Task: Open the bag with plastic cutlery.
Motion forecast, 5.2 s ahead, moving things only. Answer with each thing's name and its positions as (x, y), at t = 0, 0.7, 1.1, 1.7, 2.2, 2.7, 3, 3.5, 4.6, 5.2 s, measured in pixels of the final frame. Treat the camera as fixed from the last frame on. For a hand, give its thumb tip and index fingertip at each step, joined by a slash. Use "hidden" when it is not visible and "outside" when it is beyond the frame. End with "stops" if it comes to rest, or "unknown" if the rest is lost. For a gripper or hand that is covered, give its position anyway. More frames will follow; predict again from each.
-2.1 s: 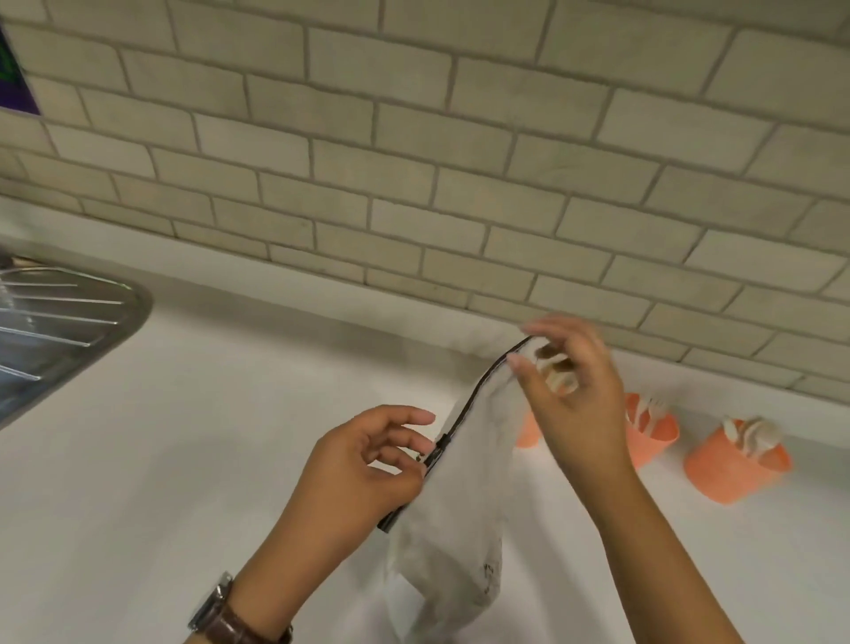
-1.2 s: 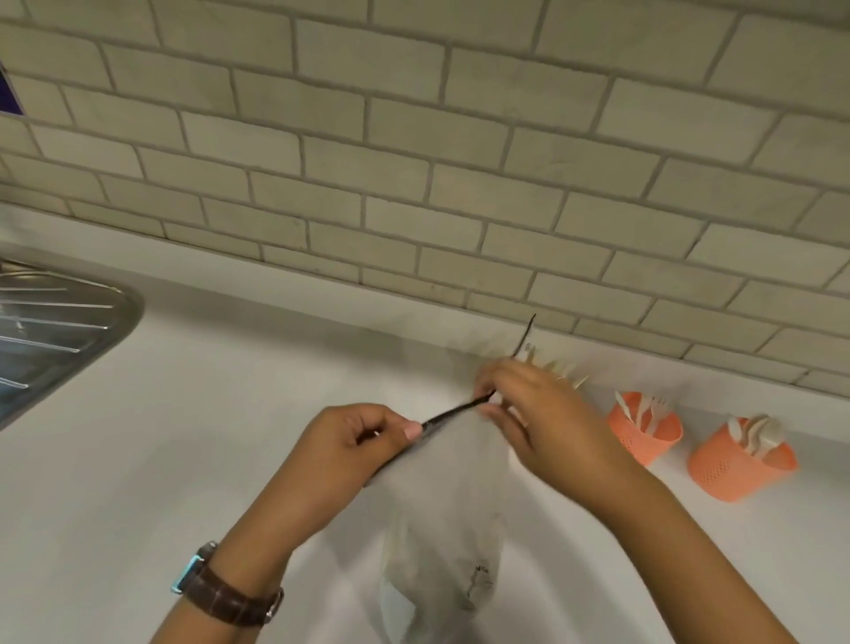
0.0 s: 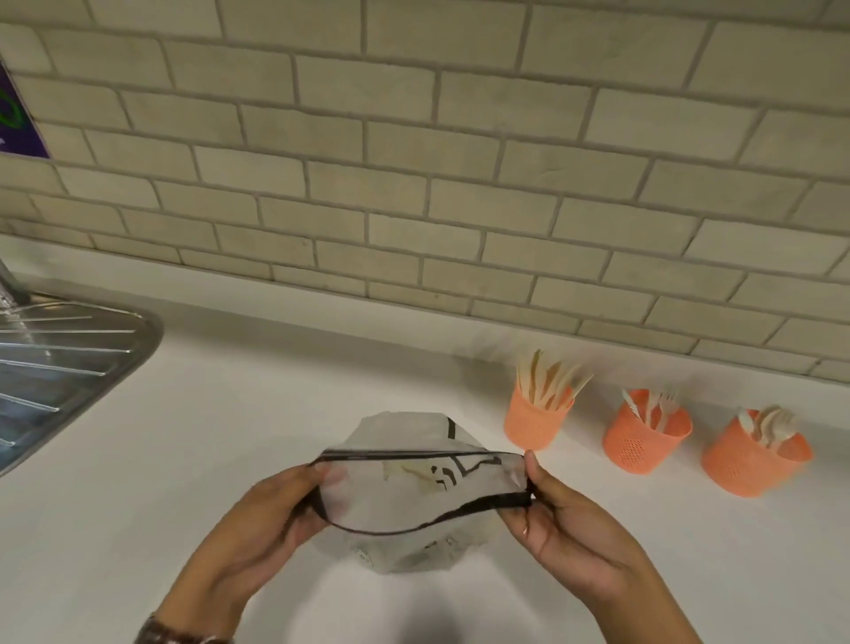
translucent plastic zip bag: (418, 494) (421, 497) (418, 499) (421, 519) (418, 507) (415, 508) (407, 509) (414, 525) (420, 528) (415, 536)
left hand: (352, 474)/(361, 474) (314, 443)/(342, 434) (347, 474)/(332, 452) (322, 494)/(350, 463) (347, 498)/(315, 440) (308, 502)/(342, 457) (324, 559)/(350, 492) (360, 539)/(329, 511) (341, 524)/(339, 476) (345, 570)/(355, 480)
right hand: (525, 482)/(485, 459) (508, 502)/(511, 463) (530, 452)/(521, 465) (515, 508)/(497, 506) (486, 520)/(525, 460) (512, 477)/(503, 494) (481, 519)/(476, 509) (481, 533)/(511, 474) (487, 474)/(491, 482) (498, 549)/(460, 485)

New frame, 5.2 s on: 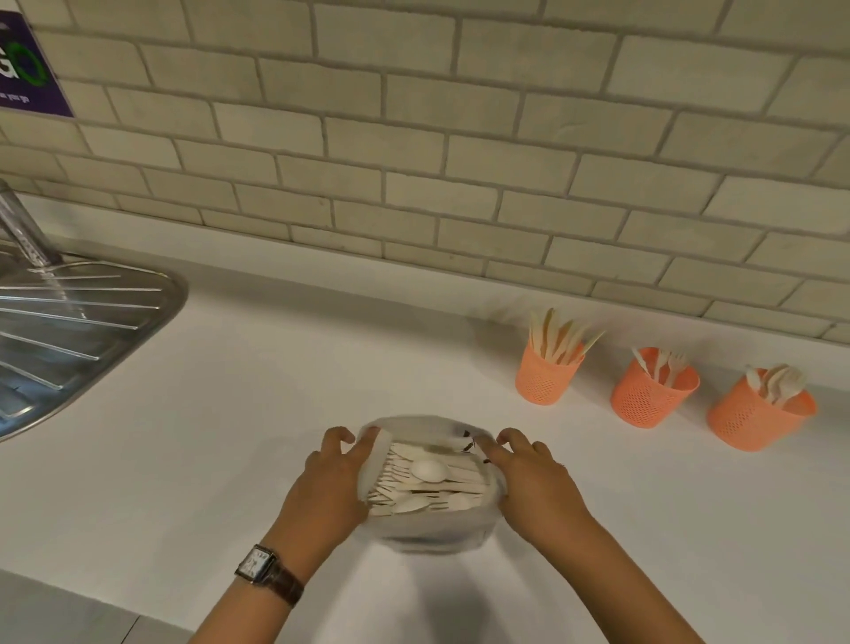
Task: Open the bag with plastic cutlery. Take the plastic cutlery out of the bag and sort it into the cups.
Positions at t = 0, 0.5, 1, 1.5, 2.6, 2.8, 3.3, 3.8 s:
translucent plastic zip bag: (428, 483) (427, 483) (426, 487) (419, 482) (415, 481) (413, 488) (350, 470) (350, 470)
bunch of white plastic cutlery: (425, 483) (425, 483) (392, 492) (392, 491) (439, 379) (522, 383) outside outside
white plastic spoon: hidden hidden hidden hidden (453, 371) (518, 378) (708, 460) (812, 377)
white plastic spoon: hidden hidden hidden hidden hidden (541, 377) (735, 462) outside
white plastic spoon: hidden hidden hidden hidden hidden hidden (765, 513) outside
left hand: (369, 496)/(377, 419) (379, 512)/(365, 412) (376, 517)/(361, 418) (366, 513)/(363, 418) (369, 480)/(361, 418) (374, 449)/(373, 412) (702, 461)/(704, 454) (802, 377)/(815, 380)
right hand: (508, 482)/(474, 426) (436, 489)/(415, 454) (433, 513)/(413, 467) (415, 512)/(417, 477) (445, 388)/(453, 384) (509, 395)/(507, 385) (717, 482)/(684, 475) outside/(844, 497)

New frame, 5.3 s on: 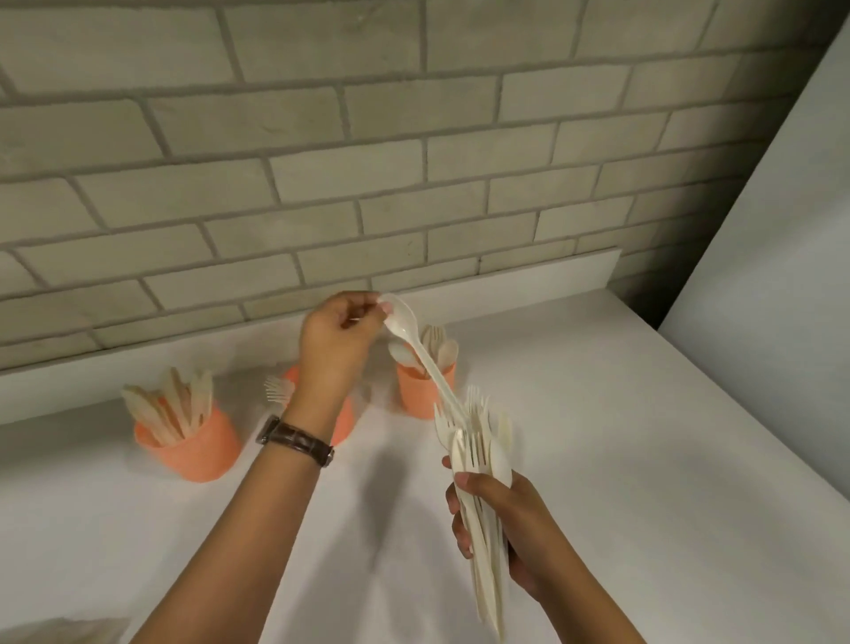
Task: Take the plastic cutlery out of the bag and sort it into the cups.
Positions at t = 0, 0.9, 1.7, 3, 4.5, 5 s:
bunch of white plastic cutlery: (481, 505) (423, 496) (365, 499) (369, 493) (383, 497) (385, 478)
white plastic knife: hidden (409, 512) (131, 399) hidden hidden hidden
few white plastic forks: hidden hidden (342, 478) (345, 470) (358, 511) (367, 501)
white plastic spoon: (501, 494) (443, 488) (381, 500) (384, 499) (395, 485) (397, 479)
left hand: (386, 304)/(383, 298) (423, 507)/(400, 493) (123, 396)/(110, 398) (348, 460)/(346, 464) (343, 455)/(360, 440) (347, 459)/(358, 452)
right hand: (456, 484)/(437, 470) (401, 465)/(391, 462) (332, 483)/(327, 483) (327, 485)/(332, 468) (358, 449)/(323, 458) (350, 457)/(334, 463)

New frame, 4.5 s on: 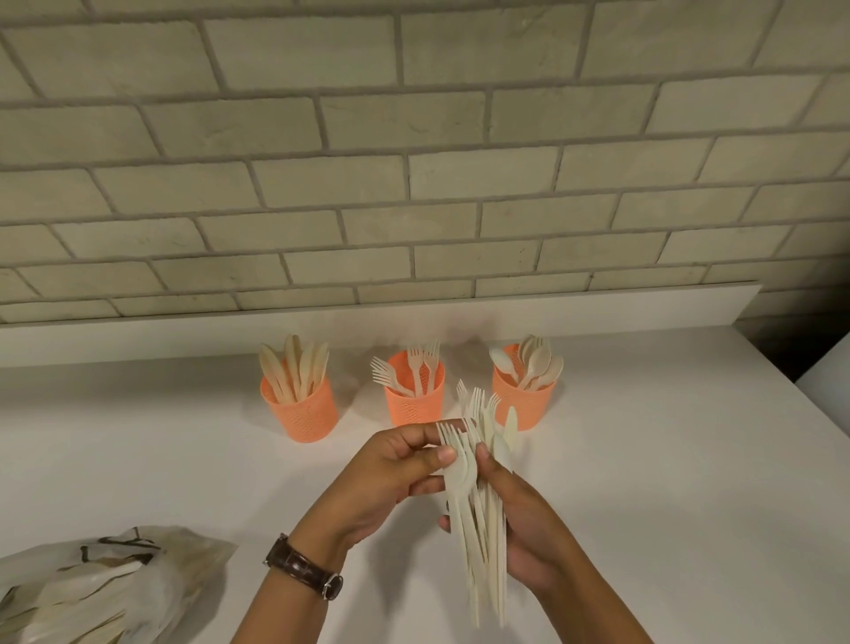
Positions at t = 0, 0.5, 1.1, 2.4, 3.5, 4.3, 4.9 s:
bunch of white plastic cutlery: (489, 498) (489, 480) (524, 463) (513, 471) (509, 460) (509, 466) (533, 457)
few white plastic forks: (464, 505) (472, 497) (394, 326) hidden hidden hidden hidden
few white plastic forks: hidden hidden (509, 431) (408, 343) hidden hidden hidden
white plastic fork: hidden hidden hidden hidden (486, 472) (483, 453) (414, 373)
white plastic spoon: (502, 489) (501, 484) (537, 473) (524, 474) (521, 460) (520, 466) (539, 459)
white plastic fork: hidden hidden hidden hidden hidden (507, 433) (529, 429)
left hand: (458, 448)/(472, 436) (460, 452)/(469, 448) (379, 291)/(372, 289) (373, 316)/(375, 313) (497, 464)/(491, 464) (489, 459)/(487, 469) (408, 373)/(411, 384)
right hand: (469, 445)/(434, 446) (457, 451)/(441, 453) (499, 437)/(494, 453) (482, 441)/(473, 449) (484, 423)/(471, 424) (481, 428)/(462, 435) (498, 422)/(497, 434)

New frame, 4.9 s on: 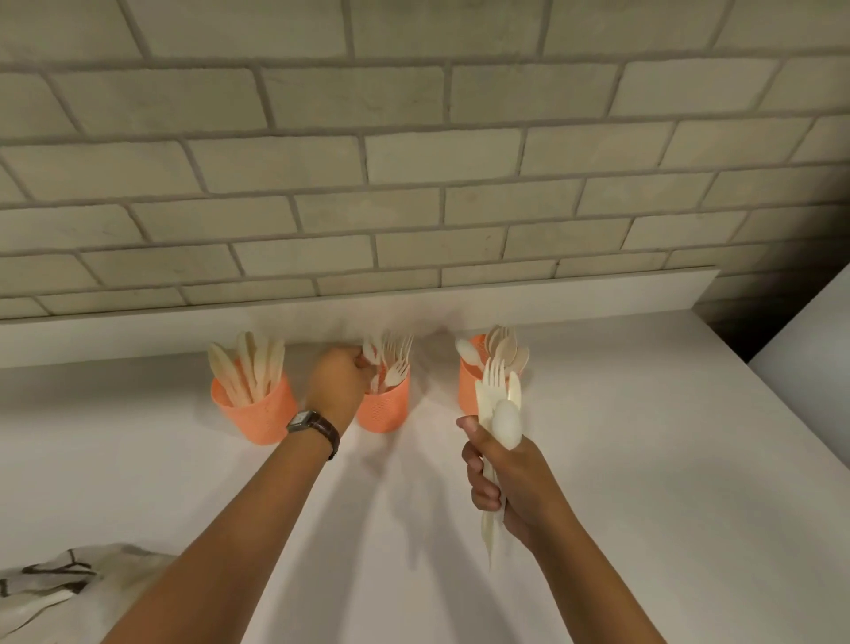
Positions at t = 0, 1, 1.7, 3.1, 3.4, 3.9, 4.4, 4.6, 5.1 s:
bunch of white plastic cutlery: (497, 454) (507, 472) (552, 460) (474, 470) (480, 468) (490, 465) (442, 444) (365, 375) (224, 373)
white plastic spoon: (503, 455) (467, 417) (508, 362) hidden hidden hidden hidden hidden hidden
white plastic fork: (493, 425) (510, 445) (551, 440) (434, 424) (439, 422) (360, 336) hidden hidden hidden
left hand: (370, 369)/(373, 380) (468, 412)/(471, 409) (494, 369)/(491, 361) (407, 369)/(413, 375) (399, 338)/(398, 339) (320, 291)/(324, 292) (341, 376)/(341, 357) (272, 418)/(282, 409) (2, 445)/(16, 431)
right hand: (461, 420)/(460, 431) (512, 414)/(483, 446) (540, 431)/(513, 427) (441, 438)/(421, 445) (450, 435)/(435, 450) (467, 431)/(450, 451) (428, 427)/(418, 429) (353, 370)/(344, 361) (220, 363)/(207, 354)

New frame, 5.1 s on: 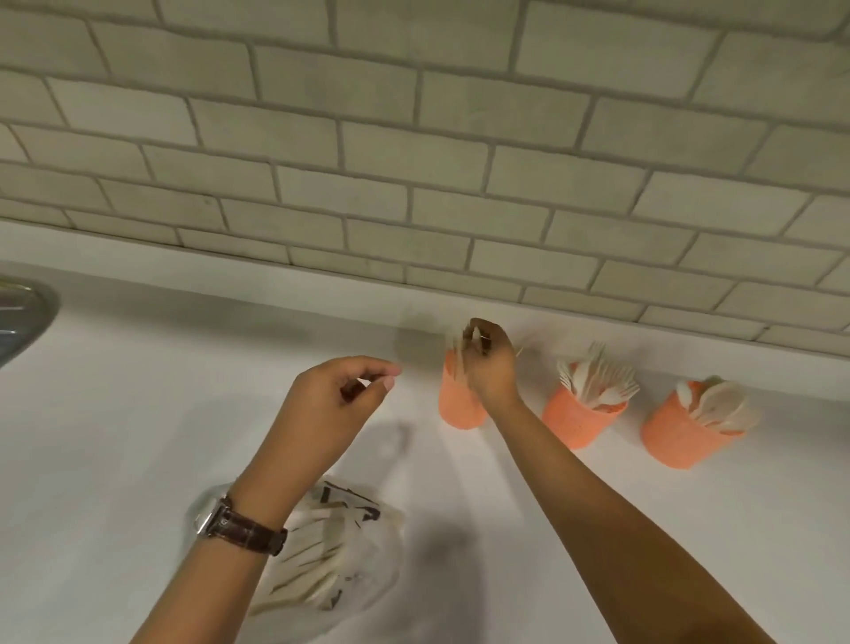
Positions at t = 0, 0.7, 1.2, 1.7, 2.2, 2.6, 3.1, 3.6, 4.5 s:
translucent plastic zip bag: (312, 560) (279, 565) (282, 573) (260, 532) (281, 543) stops
bunch of white plastic cutlery: hidden (276, 579) (273, 569) (277, 533) (351, 470) (440, 489) (765, 552) (827, 552) (747, 506)
white plastic knife: hidden hidden hidden hidden hidden hidden (766, 524) (743, 481) hidden
left hand: (392, 377)/(406, 368) (261, 582)/(257, 545) (199, 611)/(209, 504) (183, 556)/(201, 462) (211, 508)/(225, 447) (323, 490)/(329, 457) (792, 550)/(818, 539) (737, 477)/(727, 468) (684, 460)/(665, 458)
right hand: (468, 346)/(460, 335) (298, 585)/(283, 561) (299, 609)/(282, 532) (270, 535)/(282, 521) (327, 464)/(320, 467) (446, 433)/(446, 449) (731, 519)/(696, 503) (779, 511)/(786, 524) (704, 465)/(700, 472)

